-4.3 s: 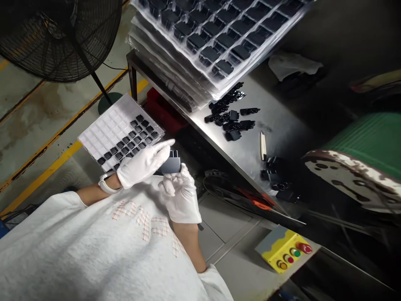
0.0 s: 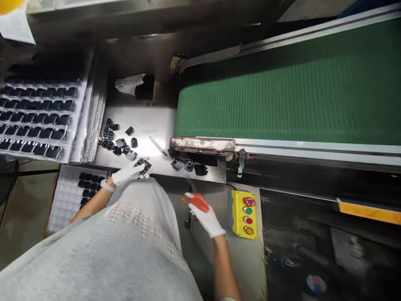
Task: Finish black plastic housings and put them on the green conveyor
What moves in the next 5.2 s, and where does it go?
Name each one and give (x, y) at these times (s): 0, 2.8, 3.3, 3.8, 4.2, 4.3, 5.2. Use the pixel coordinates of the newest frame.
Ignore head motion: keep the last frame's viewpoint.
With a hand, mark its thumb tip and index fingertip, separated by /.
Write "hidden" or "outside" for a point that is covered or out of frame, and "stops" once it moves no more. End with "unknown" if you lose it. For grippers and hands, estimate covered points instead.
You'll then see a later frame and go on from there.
black plastic housing: (143, 166) hidden (122, 180) (121, 181) (122, 180) (123, 180) (120, 177)
orange-handled air blow gun: (195, 201) (151, 207) (151, 206) (148, 206) (147, 204) (148, 204) (147, 201)
right hand: (186, 200)/(183, 195) (154, 216)/(158, 221) (154, 217)/(157, 220) (150, 214)/(154, 218) (149, 210)/(154, 216) stops

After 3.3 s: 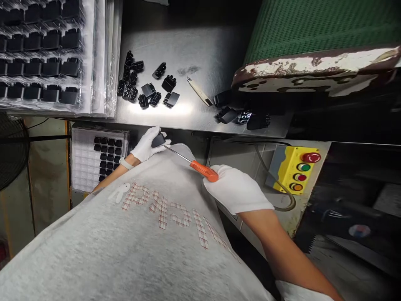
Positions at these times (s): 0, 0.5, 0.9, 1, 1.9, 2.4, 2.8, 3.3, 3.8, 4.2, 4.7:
black plastic housing: (159, 140) (156, 140) (158, 139) (159, 139) (155, 136) (152, 138) (151, 139) (150, 133) (149, 133) (147, 132) (149, 129)
orange-handled air blow gun: (199, 167) (195, 167) (195, 165) (196, 164) (196, 161) (194, 162) (193, 163) (193, 160) (189, 156) (187, 158) (192, 160)
left hand: (161, 125)/(160, 131) (155, 125)/(159, 132) (159, 126)/(160, 131) (161, 130)/(162, 130) (154, 122)/(155, 128) (155, 119)/(152, 129) (155, 121)/(154, 131) (156, 123)/(152, 124) (151, 125)/(149, 126) (149, 124)/(149, 126) (159, 127)/(158, 123)
right hand: (208, 178)/(209, 182) (203, 176)/(205, 180) (201, 171)/(206, 178) (202, 172)/(207, 178) (202, 170)/(205, 175) (201, 168)/(204, 174) (204, 171)/(203, 174) (203, 167)/(202, 171) (195, 164)/(199, 170) (194, 166)/(198, 171) (201, 169)/(201, 173)

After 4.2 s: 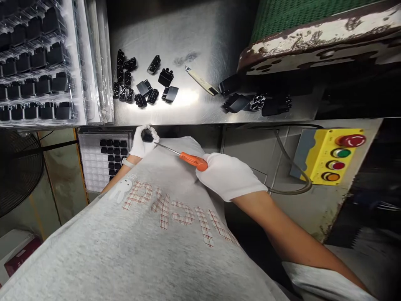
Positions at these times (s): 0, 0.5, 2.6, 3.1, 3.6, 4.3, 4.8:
black plastic housing: (147, 135) (148, 132) hidden (105, 161) stops
orange-handled air blow gun: (190, 159) (196, 160) (199, 171) (205, 163) (220, 157) (286, 176) (308, 186)
black plastic housing: (140, 100) (140, 100) hidden (142, 106) (147, 126) (198, 135) (210, 141)
left hand: (147, 126)/(147, 129) (157, 130)/(157, 125) unknown
right hand: (198, 167)/(203, 172) (207, 170)/(207, 174) (201, 176)/(199, 177) (201, 168)/(203, 170) (216, 163)/(221, 168) (281, 179)/(265, 174) (295, 186)/(278, 180)

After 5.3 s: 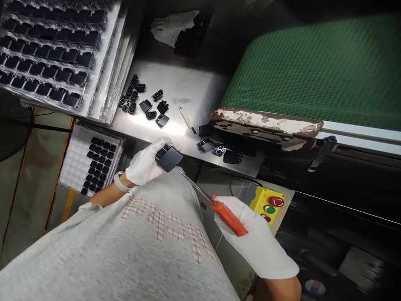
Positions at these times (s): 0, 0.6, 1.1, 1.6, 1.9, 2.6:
orange-handled air blow gun: (224, 213) (201, 197) (185, 186) (183, 182) (184, 182) (189, 186)
black plastic housing: (169, 158) (150, 151) (153, 153) (155, 155) (157, 156) (160, 157)
left hand: (164, 140)/(166, 143) (146, 136)/(148, 143) unknown
right hand: (218, 212)/(210, 207) (206, 204)/(206, 208) (192, 193)/(194, 199) (192, 192)/(196, 198) (194, 194)/(195, 197) (198, 194)/(197, 199)

